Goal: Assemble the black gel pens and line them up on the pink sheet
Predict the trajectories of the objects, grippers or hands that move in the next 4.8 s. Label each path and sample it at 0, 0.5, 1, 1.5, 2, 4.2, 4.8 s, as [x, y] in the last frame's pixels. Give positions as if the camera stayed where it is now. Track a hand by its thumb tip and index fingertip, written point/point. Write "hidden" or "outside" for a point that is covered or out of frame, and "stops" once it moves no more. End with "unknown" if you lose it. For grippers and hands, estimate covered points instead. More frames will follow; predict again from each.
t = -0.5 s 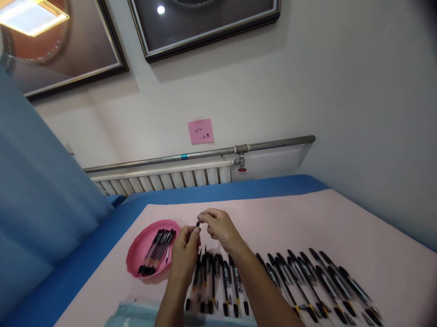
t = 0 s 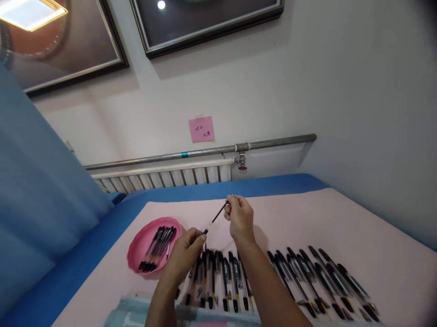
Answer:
clear pen barrel with black ends: [201, 237] [189, 238] [194, 238] [213, 230] [212, 230] [198, 233] [198, 233]
thin black ink refill: [218, 213] hidden hidden hidden hidden [235, 221] [210, 231]
left hand: [205, 234]/[201, 245] [194, 224]/[193, 226] [199, 229]/[198, 220] [196, 227]/[196, 225] [196, 228]/[197, 225] [193, 233]/[195, 231] [195, 234]/[197, 232]
right hand: [229, 195]/[230, 199] [192, 222]/[192, 224] [197, 219]/[199, 221] [217, 212]/[219, 214] [215, 209]/[217, 213] [242, 225]/[240, 226] [217, 229]/[217, 229]

